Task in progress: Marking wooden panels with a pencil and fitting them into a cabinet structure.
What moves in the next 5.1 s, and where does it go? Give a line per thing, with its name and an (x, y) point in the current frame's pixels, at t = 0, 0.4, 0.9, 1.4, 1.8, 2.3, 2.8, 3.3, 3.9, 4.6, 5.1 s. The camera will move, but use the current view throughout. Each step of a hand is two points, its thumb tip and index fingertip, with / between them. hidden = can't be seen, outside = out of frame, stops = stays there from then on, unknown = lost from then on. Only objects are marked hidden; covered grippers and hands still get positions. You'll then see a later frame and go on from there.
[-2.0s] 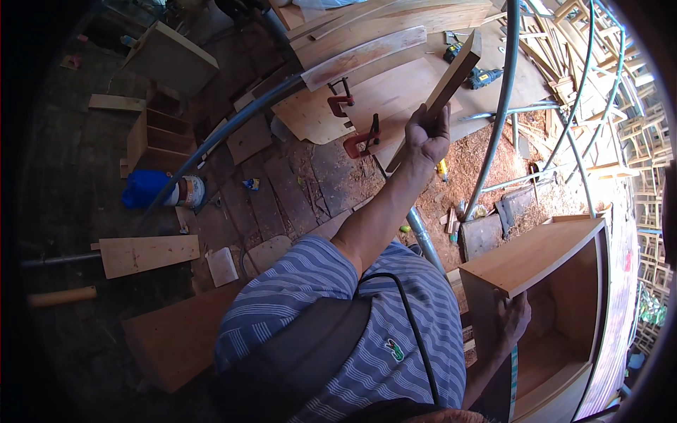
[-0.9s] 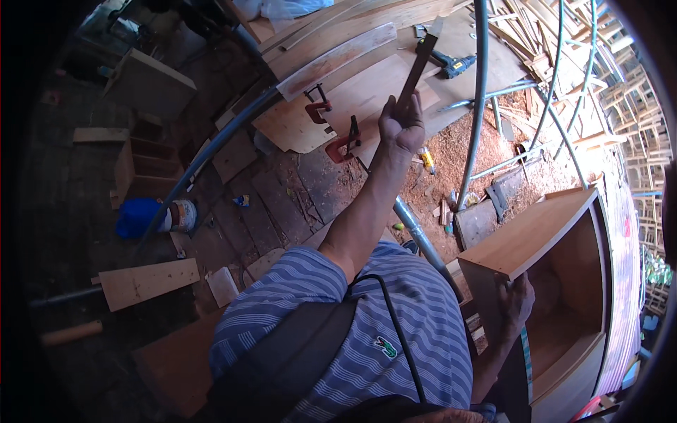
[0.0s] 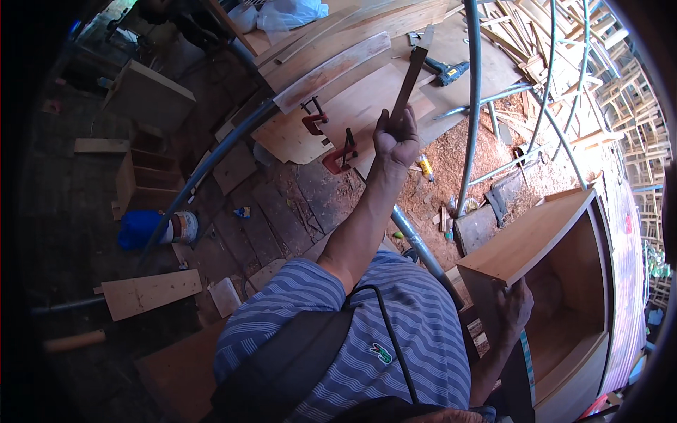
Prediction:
light wooden panel: (410, 82) (400, 73) (394, 75) (397, 84) (407, 107) (402, 135) (400, 136) (395, 133) (387, 131) (375, 135) (367, 131)
left hand: (382, 109)/(396, 102) (372, 108)/(390, 102) (363, 109)/(388, 106) (368, 126)/(391, 122) (371, 155)/(392, 150) (366, 177)/(383, 175) (366, 181)/(380, 178) (359, 178)/(375, 176) (354, 177)/(371, 175) (358, 175)/(365, 172) (355, 168)/(360, 165)

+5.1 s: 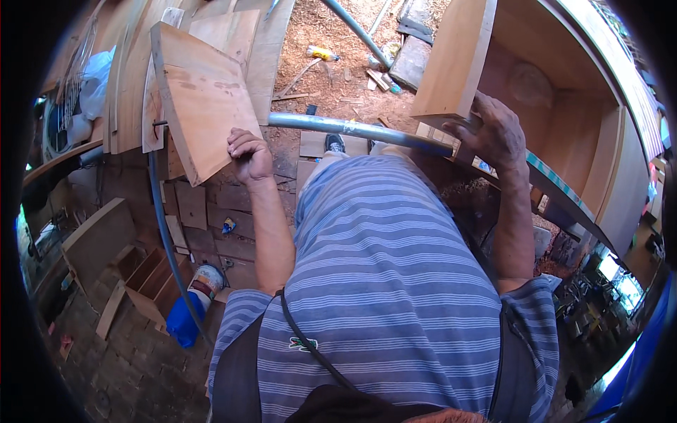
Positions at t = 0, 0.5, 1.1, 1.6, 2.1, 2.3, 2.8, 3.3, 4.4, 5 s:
light wooden panel: (205, 100) (208, 104) (232, 84) (249, 81) (249, 88) (251, 91) (211, 101) (222, 92) (216, 107) (213, 109)
left hand: (230, 134)/(229, 130) (230, 137)/(231, 131) (235, 146)/(249, 130) (239, 145)/(253, 117) (250, 131)/(271, 110) (261, 131)/(283, 118) (259, 177)/(236, 150) (263, 159)/(239, 134) (256, 161)/(229, 139) (257, 165)/(230, 144)
right hand: (455, 122)/(467, 95) (463, 122)/(469, 98) (467, 102)/(487, 72) (223, 134)/(227, 71) (230, 94)/(230, 61) (222, 101)/(221, 63) (216, 109)/(211, 76) (218, 113)/(220, 73) (214, 88)/(214, 80) (208, 96)/(215, 58)

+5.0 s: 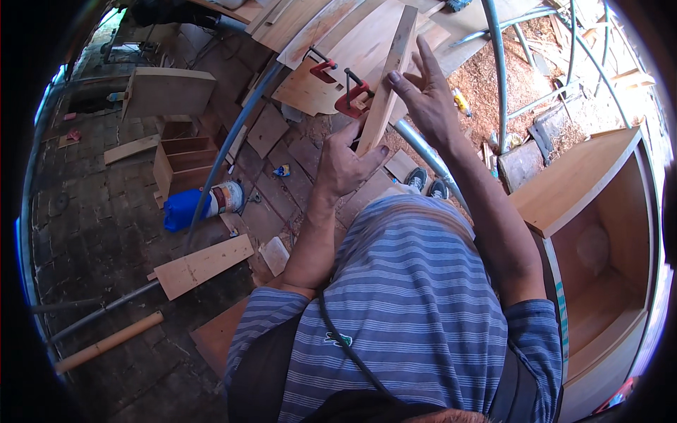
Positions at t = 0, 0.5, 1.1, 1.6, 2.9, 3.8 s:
light wooden panel: (388, 82) (380, 90) (380, 87) (395, 90) (395, 86) (362, 76)
left hand: (387, 150)/(377, 117) (378, 155)/(371, 137) (382, 142)/(374, 140) (390, 142)/(386, 134) (388, 139)/(384, 134) (379, 134)/(375, 129)
right hand: (396, 71)/(415, 48) (386, 77)/(389, 45) (385, 76)/(388, 43) (401, 81)/(406, 49) (401, 74)/(406, 41) (347, 61)/(354, 29)

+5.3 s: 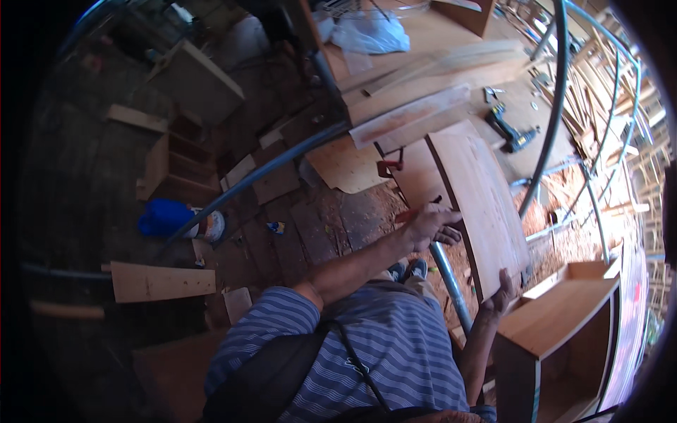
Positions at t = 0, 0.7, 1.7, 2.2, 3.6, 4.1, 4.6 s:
light wooden panel: (479, 206) (462, 179) stops
left hand: (456, 212)/(460, 218) (339, 231)/(347, 230) (348, 251)/(349, 252) (349, 255)/(350, 256) (394, 183)/(392, 187) (417, 182)/(409, 185) (417, 180)/(408, 185)
right hand: (502, 268)/(500, 256) (480, 220)/(480, 214) (467, 219)/(470, 214) (466, 224)/(465, 222) (472, 288)/(469, 289) (466, 318)/(464, 321) (467, 313)/(466, 316)

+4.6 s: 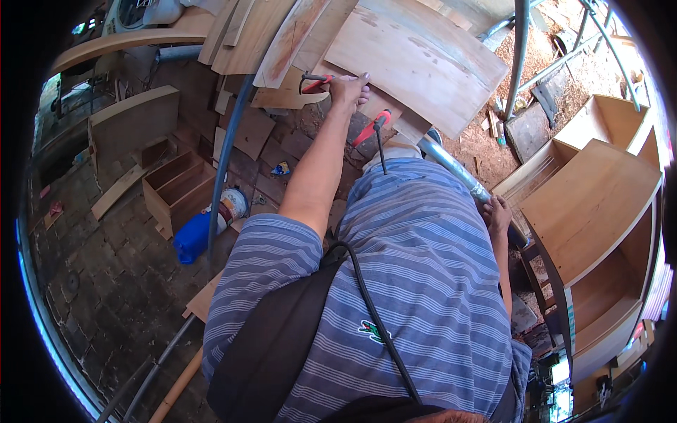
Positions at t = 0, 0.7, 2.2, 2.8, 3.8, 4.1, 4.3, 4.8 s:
light wooden panel: (417, 59) (417, 59) (420, 57) (412, 59) (430, 25) (436, 26) (431, 26) (434, 36)
left hand: (369, 74)/(363, 83) (368, 73)/(363, 83) (356, 106)/(367, 113) (346, 99)/(363, 109) outside/(413, 8) outside/(425, 5) outside/(418, 5) (442, 28)/(437, 28)
right hand: (493, 195)/(494, 195) (491, 193)/(491, 193) (458, 116)/(458, 112) (460, 106)/(452, 102) (496, 76)/(484, 78) (496, 81)/(484, 80) (495, 82)/(483, 78) (483, 95)/(469, 100)

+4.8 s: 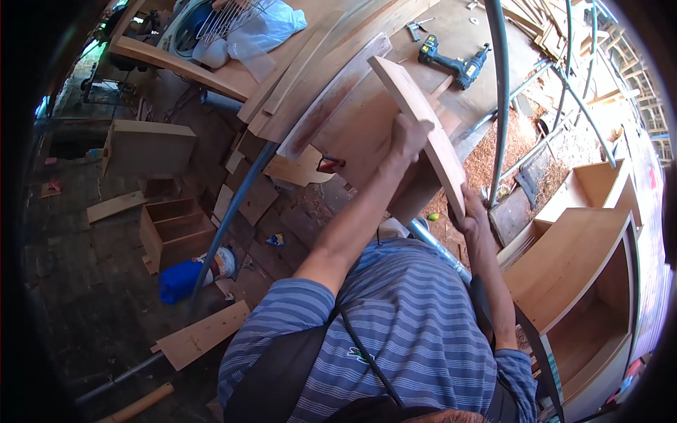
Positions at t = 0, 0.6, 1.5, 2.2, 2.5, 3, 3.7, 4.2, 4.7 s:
light wooden panel: (425, 132) (459, 150) (449, 156) (453, 162) (454, 158) (447, 157) (453, 156) stops
left hand: (432, 126)/(428, 125) (476, 177)/(465, 144) (468, 182)/(458, 155) (468, 185)/(457, 154) (466, 184)/(457, 150) (460, 181)/(450, 148) (458, 180)/(451, 144) stops
right hand: (463, 182)/(451, 187) (464, 214)/(445, 224) (452, 205)/(428, 217) (447, 208)/(426, 220) (445, 208)/(423, 220) (439, 205)/(417, 217) stops

